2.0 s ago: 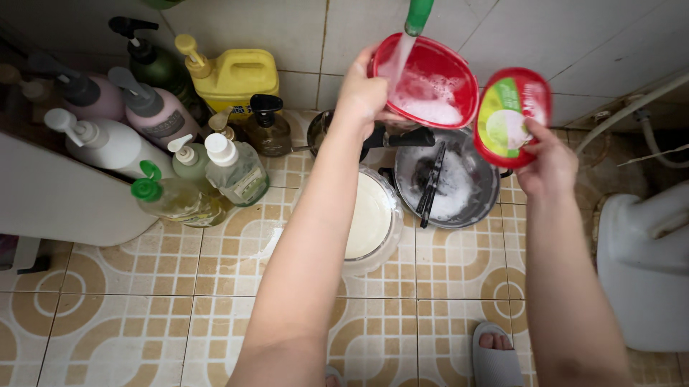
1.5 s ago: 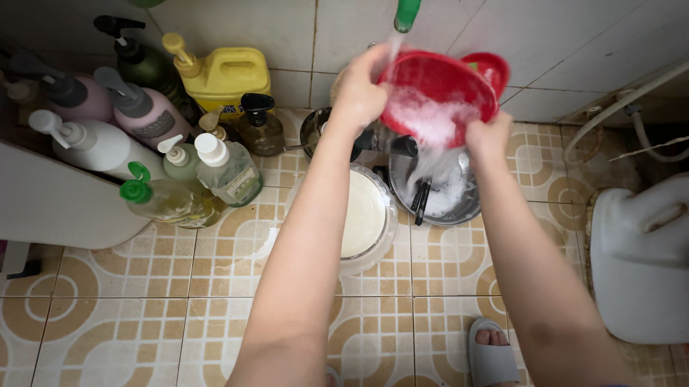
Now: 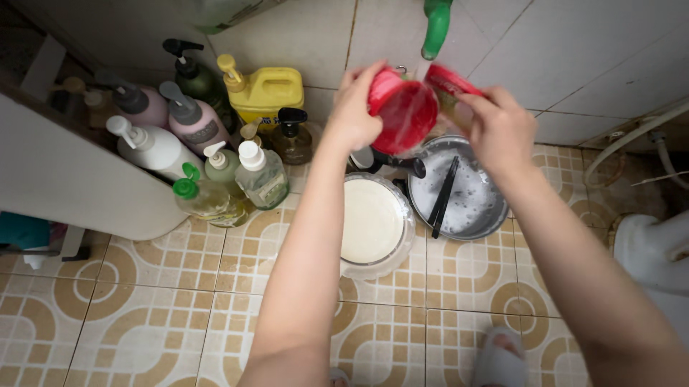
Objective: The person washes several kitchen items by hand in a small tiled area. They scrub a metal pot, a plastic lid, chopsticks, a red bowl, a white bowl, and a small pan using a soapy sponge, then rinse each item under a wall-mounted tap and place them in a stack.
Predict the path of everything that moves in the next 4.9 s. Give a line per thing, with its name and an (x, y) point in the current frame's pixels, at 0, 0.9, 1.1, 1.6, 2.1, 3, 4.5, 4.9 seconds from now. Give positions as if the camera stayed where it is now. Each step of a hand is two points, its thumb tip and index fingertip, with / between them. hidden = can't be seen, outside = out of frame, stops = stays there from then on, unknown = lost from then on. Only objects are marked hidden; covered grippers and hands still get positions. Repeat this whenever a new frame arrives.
red plastic tub: (403, 111) (424, 94) (442, 85) (448, 109) (452, 120) (437, 114) (381, 80) (431, 97)
red lid with green label: (454, 88) (463, 76) (507, 86) (476, 164) (486, 169) (461, 167) (453, 101) (512, 100)
left hand: (372, 121)/(382, 67) (377, 96)/(396, 47) (391, 91)/(412, 39) (434, 85)/(425, 71) (399, 82)/(398, 92) (404, 101)/(398, 96) (378, 100)/(395, 51) (395, 94)/(408, 49)
right hand: (473, 112)/(462, 98) (480, 101)/(490, 85) (517, 117)/(512, 95) (482, 124)/(477, 118) (484, 138)/(476, 130) (478, 135)/(470, 127) (478, 130)/(461, 102) (533, 125)/(525, 93)

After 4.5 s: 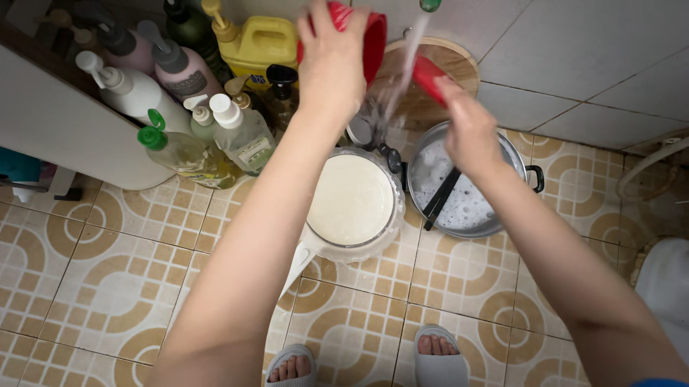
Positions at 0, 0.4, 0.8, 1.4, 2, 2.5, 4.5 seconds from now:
red plastic tub: (347, 45) (407, 73) (440, 90) (428, 93) (431, 98) (429, 90) (480, 101)
red lid with green label: (433, 81) (506, 87) (501, 119) (445, 165) (459, 162) (452, 153) (507, 158)
clear round plastic lid: (352, 204) (352, 204) (352, 204) (352, 204) (352, 204) (348, 195) (388, 80)
left hand: (343, 69)/(364, 11) (366, 64)/(384, 11) (395, 72)/(402, 35) (404, 66)/(406, 40) (325, 134)/(323, 124) (326, 170)/(320, 155) (376, 66)/(377, 51)
right hand: (459, 118)/(439, 82) (526, 120)/(521, 80) (525, 107)/(505, 101) (454, 135)/(452, 112) (466, 129)/(462, 107) (475, 123)/(473, 91) (527, 130)/(521, 110)

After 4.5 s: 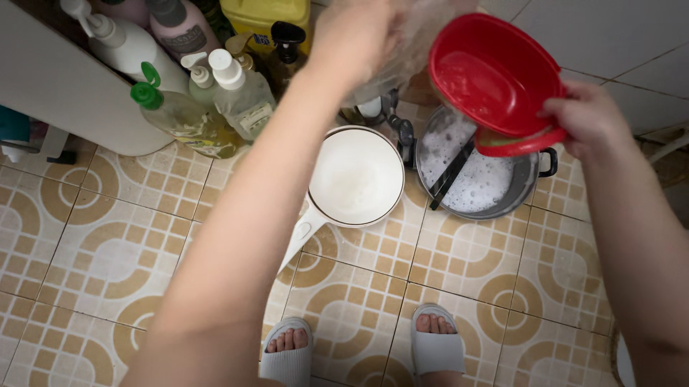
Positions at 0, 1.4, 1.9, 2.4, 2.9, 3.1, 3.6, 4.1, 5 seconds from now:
red plastic tub: (495, 77) (580, 90) (579, 95) (603, 109) (604, 81) (606, 54) (586, 65) (556, 25) (497, 130)
red lid with green label: (521, 140) (570, 163) (569, 167) (602, 177) (635, 117) (653, 76) (549, 147) (501, 141) (487, 186)
clear round plastic lid: (404, 43) hidden (450, 24) (467, 60) (468, 107) (464, 123) (447, 140) (435, 155) (435, 155)
right hand: (545, 109)/(539, 87) (600, 145)/(596, 122) (599, 148)/(595, 122) (638, 147)/(635, 119) (637, 124)/(645, 78) (623, 117)/(639, 65) (598, 117)/(610, 72) (521, 99)/(525, 75) (445, 58)/(439, 46)

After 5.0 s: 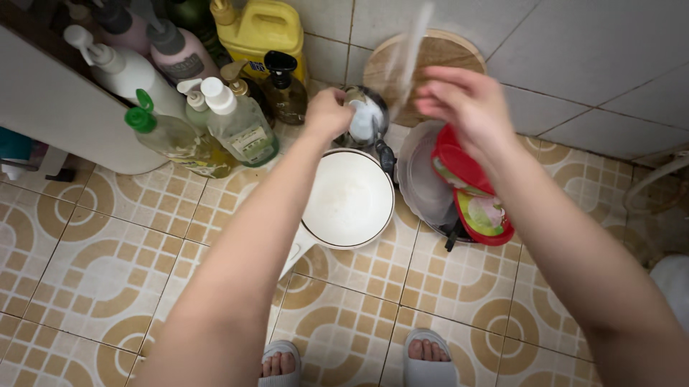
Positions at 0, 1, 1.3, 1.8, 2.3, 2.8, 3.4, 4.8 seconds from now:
white bowl with floral outside: (346, 199) (344, 196) (333, 192) (330, 98) (439, 84) (435, 89) (428, 96) (394, 79)
left hand: (349, 106)/(342, 95) (309, 176)/(313, 158) (305, 163)/(324, 147) (278, 97)/(292, 53) (388, 56)/(385, 58) (384, 52)/(394, 35) (383, 78)/(381, 55) (348, 94)/(362, 52)
right hand: (441, 88)/(435, 76) (392, 88)/(388, 77) (403, 85)/(393, 78) (387, 91)/(380, 77) (464, 117)/(456, 86) (462, 120)/(458, 96) (452, 136)/(457, 96) (422, 88)/(427, 56)

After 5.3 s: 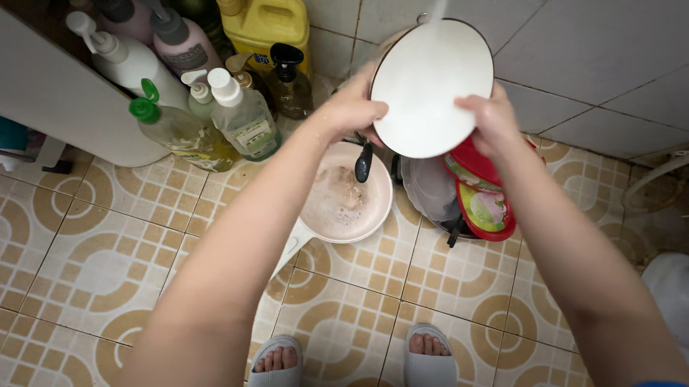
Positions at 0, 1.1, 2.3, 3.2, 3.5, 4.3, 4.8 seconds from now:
red lid with green label: (486, 209) (486, 209) (501, 194) (485, 165) (474, 190) (426, 183) (426, 183)
white bowl with floral outside: (432, 88) (530, 138) (563, 126) (529, 163) (510, 197) (490, 194) (490, 194)
left hand: (385, 108)/(387, 60) (404, 99)/(404, 85) (487, 196)/(477, 175) (485, 201)/(482, 185) (471, 177)/(455, 173) (392, 38)/(405, 39) (397, 74)/(404, 77)
right hand: (459, 102)/(465, 78) (563, 163)/(555, 152) (586, 158)/(589, 138) (549, 187)/(548, 171) (532, 198)/(544, 184) (414, 46)/(395, 40) outside

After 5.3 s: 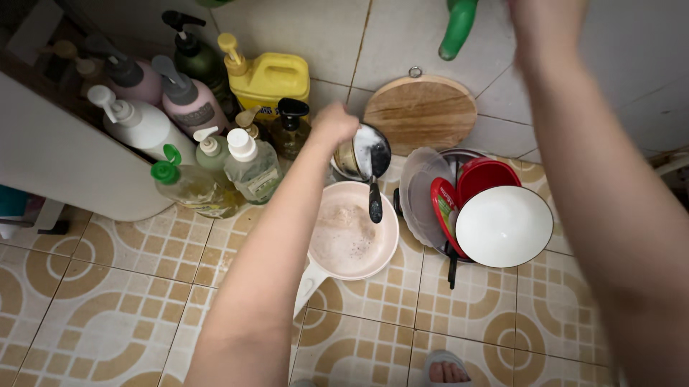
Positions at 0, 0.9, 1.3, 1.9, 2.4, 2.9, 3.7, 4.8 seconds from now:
small metal saucepan with black handle: (360, 152) (369, 157) (371, 154) (375, 150) (380, 168) (387, 181) (376, 192) (413, 174)
small white cup: (367, 148) (374, 155) (378, 151) (379, 149) (385, 175) (389, 189) (383, 198) hidden
left hand: (355, 126)/(344, 114) (351, 126)/(352, 145) (368, 139)/(345, 134) (373, 160)/(346, 127) (374, 193)/(341, 150) (381, 211)/(346, 172) (370, 204)/(342, 172) (385, 205)/(373, 193)
right hand: (501, 0)/outside (412, 122)/(412, 115) (402, 129)/(400, 136) (410, 129)/(419, 118) (415, 155)/(427, 150) (413, 156)/(420, 143) (410, 167)/(412, 155) (371, 209)/(368, 199)

